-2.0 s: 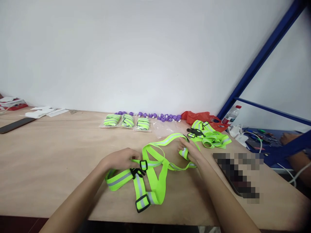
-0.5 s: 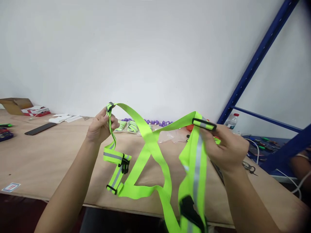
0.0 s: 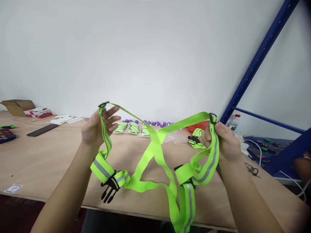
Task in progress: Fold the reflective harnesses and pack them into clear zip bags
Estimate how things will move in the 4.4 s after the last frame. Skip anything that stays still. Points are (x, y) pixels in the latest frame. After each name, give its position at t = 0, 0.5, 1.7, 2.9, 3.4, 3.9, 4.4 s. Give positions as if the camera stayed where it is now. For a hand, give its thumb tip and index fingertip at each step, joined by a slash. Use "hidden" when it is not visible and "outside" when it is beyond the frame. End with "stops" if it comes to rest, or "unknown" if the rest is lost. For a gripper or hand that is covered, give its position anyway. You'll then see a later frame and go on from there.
neon green reflective harness: (158, 162) (161, 168) (146, 176) (152, 165) (152, 167) (152, 168) (151, 163)
left hand: (100, 106)/(105, 111) (125, 145)/(129, 145) (136, 145)/(136, 138) (159, 168)/(159, 170) (169, 167)/(174, 155) (172, 169)/(175, 158) (165, 158)/(166, 149)
right hand: (214, 123)/(207, 129) (183, 129)/(181, 125) (179, 181)/(174, 176) (180, 140)/(179, 141) (179, 141)/(177, 141) (179, 140)/(177, 143) (175, 142)/(170, 143)

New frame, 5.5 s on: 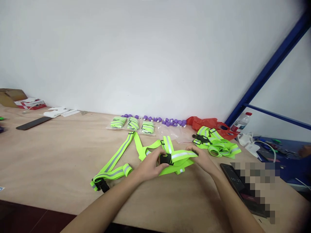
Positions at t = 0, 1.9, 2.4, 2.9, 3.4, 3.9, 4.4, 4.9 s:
neon green reflective harness: (146, 157) (152, 164) (152, 166) (152, 167) (154, 164) (153, 166) stops
left hand: (168, 165)/(167, 155) (169, 201)/(168, 185) (168, 201)/(167, 185) (168, 201)/(168, 185) (168, 208)/(164, 190) (170, 217)/(165, 197) (169, 199)/(167, 184) (170, 202)/(166, 184)
right hand: (188, 155)/(186, 152) (168, 147)/(168, 145) (166, 145)/(169, 145) unknown

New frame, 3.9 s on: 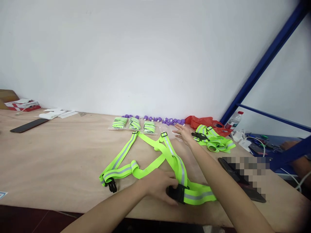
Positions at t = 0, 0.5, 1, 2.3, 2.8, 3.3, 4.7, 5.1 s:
left hand: (178, 209)/(172, 191) (177, 193)/(173, 179) (177, 196)/(172, 180) (176, 192)/(176, 177) (175, 190)/(174, 178) (175, 191)/(175, 177) (173, 194)/(172, 180) (173, 195)/(173, 181)
right hand: (174, 132)/(174, 125) (194, 156)/(191, 153) (209, 188)/(202, 176) (211, 189)/(205, 178) (214, 191)/(209, 180) (215, 191)/(208, 179) (186, 164)/(181, 155) (171, 156)/(167, 149)

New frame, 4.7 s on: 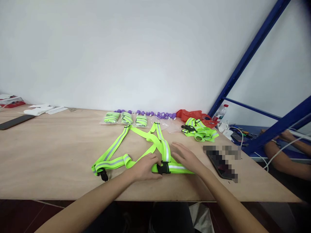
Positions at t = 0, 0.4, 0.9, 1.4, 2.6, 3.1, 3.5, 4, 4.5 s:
left hand: (161, 178)/(161, 167) (161, 179)/(161, 167) (161, 179)/(160, 168) (163, 179)/(161, 166) (132, 128)/(127, 131) (102, 148)/(96, 150) (111, 174)/(98, 164) (100, 175)/(93, 167) (75, 175)/(75, 171)
right hand: (173, 153)/(170, 145) (161, 147)/(158, 141) (159, 143)/(158, 136) (159, 143)/(158, 136) (160, 141)/(157, 132) (141, 168)/(137, 164) (125, 169)/(126, 156) (135, 167)/(126, 160) (133, 169)/(127, 164)

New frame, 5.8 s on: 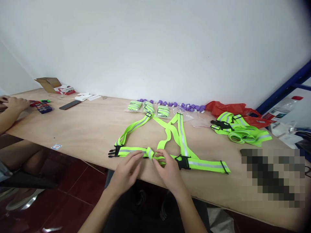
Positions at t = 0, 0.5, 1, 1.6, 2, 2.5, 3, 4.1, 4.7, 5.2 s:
left hand: (137, 162)/(142, 153) (145, 159)/(148, 152) (139, 153)/(142, 153) (145, 156)/(145, 154) (143, 151)/(144, 154) (143, 151)/(136, 157) (143, 165)/(143, 155) (142, 152)/(141, 149) (143, 147)/(144, 153) (137, 158)/(144, 158)
right hand: (156, 158)/(155, 153) (170, 174)/(165, 163) (172, 175)/(169, 162) stops

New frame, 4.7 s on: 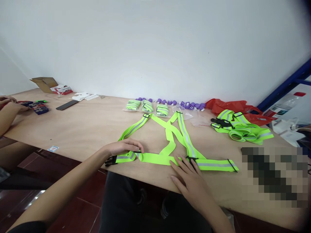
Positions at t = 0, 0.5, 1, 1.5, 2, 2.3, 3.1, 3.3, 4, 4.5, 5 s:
left hand: (141, 149)/(143, 154) (136, 160)/(142, 159) (132, 158)/(138, 154) (128, 162)/(125, 166) (123, 157)/(125, 158) (124, 133)/(115, 145) (119, 146)/(118, 139) (119, 143)/(118, 138) (129, 144)/(123, 150) (117, 132)/(118, 136) (122, 138)/(121, 136)

